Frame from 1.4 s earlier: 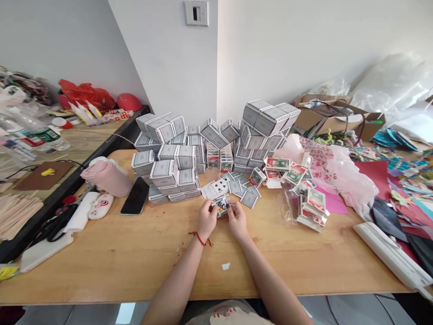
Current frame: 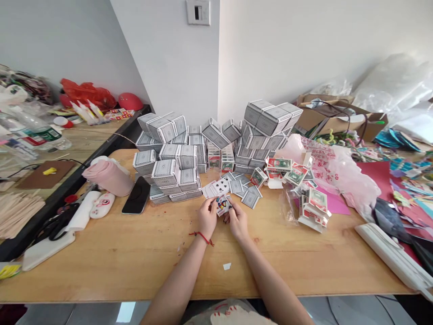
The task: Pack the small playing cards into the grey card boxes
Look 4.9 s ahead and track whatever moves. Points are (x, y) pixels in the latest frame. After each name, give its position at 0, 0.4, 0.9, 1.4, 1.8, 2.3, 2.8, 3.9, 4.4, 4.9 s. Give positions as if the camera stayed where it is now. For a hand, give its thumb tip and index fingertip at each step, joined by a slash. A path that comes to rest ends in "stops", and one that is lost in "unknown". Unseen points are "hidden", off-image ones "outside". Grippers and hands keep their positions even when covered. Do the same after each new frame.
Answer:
folded grey-backed face card: (223, 206) (225, 207) (227, 211) (229, 210) (233, 205) (230, 212) (229, 210) stops
left hand: (216, 203)/(218, 199) (220, 204)/(220, 202) (221, 206)/(227, 209) (224, 212)/(225, 213) (224, 211)/(218, 209) (225, 211)/(223, 210) (224, 209)/(221, 209) (224, 219)/(221, 217) stops
right hand: (230, 209)/(226, 201) (233, 205)/(230, 199) (231, 206)/(226, 205) (234, 204)/(230, 205) (240, 203)/(241, 202) (238, 204)/(230, 198) (232, 208)/(226, 203) (231, 215)/(230, 206) (231, 213)/(227, 206) (230, 212)/(228, 202)

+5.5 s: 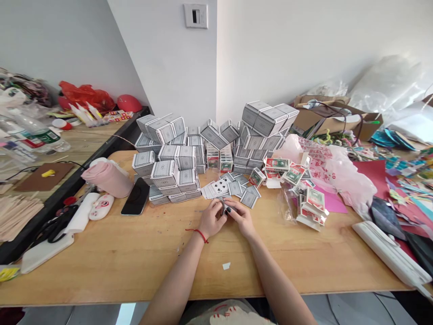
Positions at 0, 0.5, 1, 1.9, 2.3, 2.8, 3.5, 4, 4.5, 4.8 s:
left hand: (225, 214)/(223, 216) (218, 209)/(219, 213) (216, 206)/(218, 211) (223, 211)/(225, 197) (223, 211)/(225, 196) (224, 212)/(226, 197) (224, 212)/(227, 198) (221, 211)/(224, 196) (225, 212)/(226, 197) (221, 205)/(222, 208)
right hand: (229, 211)/(225, 204) (220, 223)/(220, 203) (227, 211)/(225, 208) (229, 208)/(224, 205) (229, 208)/(224, 204) (229, 208)/(223, 207) (232, 208)/(226, 212) (228, 215)/(223, 204) (230, 210)/(225, 207) (230, 207)/(227, 209)

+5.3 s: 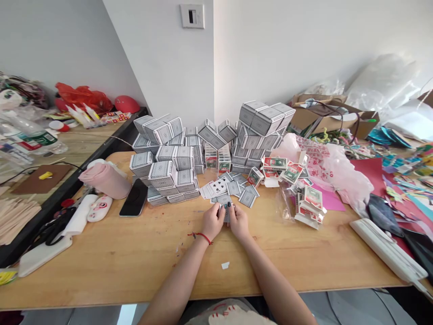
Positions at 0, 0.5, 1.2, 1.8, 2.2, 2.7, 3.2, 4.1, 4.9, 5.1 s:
folded grey-backed face card: (227, 212) (227, 212) (232, 202) (235, 198) (234, 200) (233, 200) (232, 202) (227, 205) (230, 203) (251, 196)
flat grey-backed playing card: hidden hidden (212, 188) (208, 189) (215, 202) (216, 203) (216, 205) (217, 207) (219, 206) (240, 191)
left hand: (224, 209)/(223, 216) (221, 207)/(221, 218) (221, 191)/(220, 182) (213, 190)/(216, 194) (216, 201)/(212, 199) (217, 203)/(214, 199) (215, 204)/(215, 199) (215, 201)/(216, 202) (216, 203)/(217, 198) (217, 204)/(219, 197)
right hand: (230, 206)/(227, 215) (232, 204)/(230, 214) (233, 201)/(236, 207) (237, 200)/(238, 201) (239, 200)/(237, 198) (237, 201)/(235, 196) (236, 201)/(233, 197) (229, 206)/(229, 194) (231, 206)/(234, 196) (248, 200)/(253, 196)

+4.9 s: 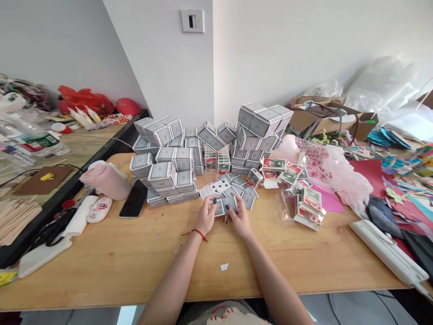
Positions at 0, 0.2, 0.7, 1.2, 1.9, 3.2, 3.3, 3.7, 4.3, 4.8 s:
folded grey-backed face card: (229, 204) (251, 197) (250, 197) (243, 201) (238, 205) (239, 203) (239, 203) (237, 205) (234, 208) (234, 208)
flat grey-backed playing card: (219, 207) (240, 192) (238, 194) (231, 201) (226, 201) (228, 198) (228, 198) (226, 202) (222, 206) (222, 207)
folded grey card square: (222, 202) (222, 202) (225, 201) (218, 202) (211, 199) (212, 201) (212, 201) (213, 202) (210, 206) (210, 207)
left hand: (215, 204)/(217, 199) (216, 205)/(219, 198) (221, 211)/(227, 202) (220, 208)/(220, 200) (212, 202)/(207, 193) (206, 200)/(207, 194) (207, 200)/(207, 194) (208, 200)/(208, 194) (210, 202)/(210, 197) (210, 201)/(210, 198)
right hand: (230, 207)/(234, 197) (247, 201)/(252, 197) (247, 202)/(250, 197) (242, 204)/(248, 192) (236, 206)/(240, 200) (238, 204)/(242, 199) (238, 204)/(242, 199) (236, 205)/(238, 200) (233, 208)/(233, 203) (233, 208)/(233, 202)

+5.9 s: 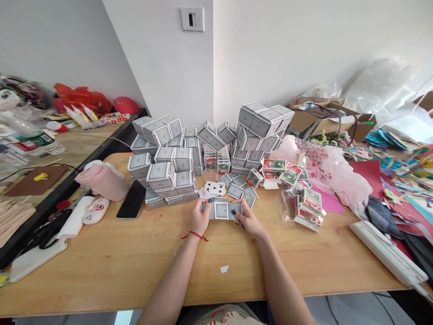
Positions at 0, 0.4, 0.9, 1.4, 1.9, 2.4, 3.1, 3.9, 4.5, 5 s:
folded grey-backed face card: (235, 211) (235, 212) (233, 212) (232, 213) (231, 212) (231, 212) (230, 205) (220, 209) (217, 204) (210, 206)
flat grey-backed playing card: (222, 210) (222, 211) (221, 212) (222, 212) (222, 212) (222, 211) (223, 201) (216, 201) (213, 196) (210, 197)
folded grey card square: (209, 210) (210, 211) (210, 211) (212, 211) (213, 211) (213, 210) (216, 197) (212, 193) (208, 189) (209, 188)
flat grey-backed playing card: hidden hidden hidden hidden hidden hidden hidden (222, 188) (227, 185) (229, 202)
left hand: (210, 203)/(210, 203) (211, 204)/(211, 204) (212, 204)/(212, 204) (214, 204)/(214, 205) (215, 204)/(215, 205) (215, 204)/(216, 204) (219, 208)/(218, 209) (209, 204)/(213, 202) (208, 201)/(210, 199) (205, 199)/(208, 196)
right hand: (234, 211)/(234, 205) (234, 211)/(233, 206) (232, 212)/(232, 206) (229, 212)/(230, 206) (229, 211)/(228, 205) (229, 210)/(229, 205) (233, 207)/(233, 199) (222, 198)/(220, 188) (236, 192)/(234, 192) (239, 202)/(239, 205)

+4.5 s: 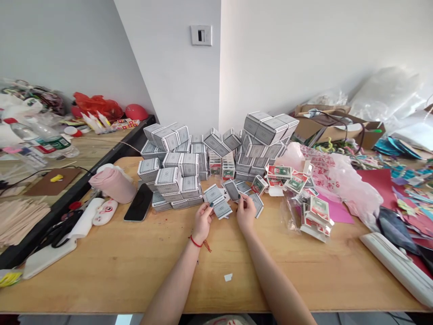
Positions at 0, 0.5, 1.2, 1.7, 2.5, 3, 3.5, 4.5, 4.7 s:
flat grey-backed playing card: (232, 190) (233, 207) (232, 212) (232, 214) (232, 216) (231, 214) (227, 214) (226, 210) (225, 209)
right hand: (241, 198)/(238, 197) (244, 208)/(244, 211) (243, 210)/(242, 211) (242, 212)/(238, 210) (241, 211)/(238, 213) (239, 209)/(237, 214) (232, 210)/(230, 214) (228, 219)/(229, 203) (231, 217)/(235, 203)

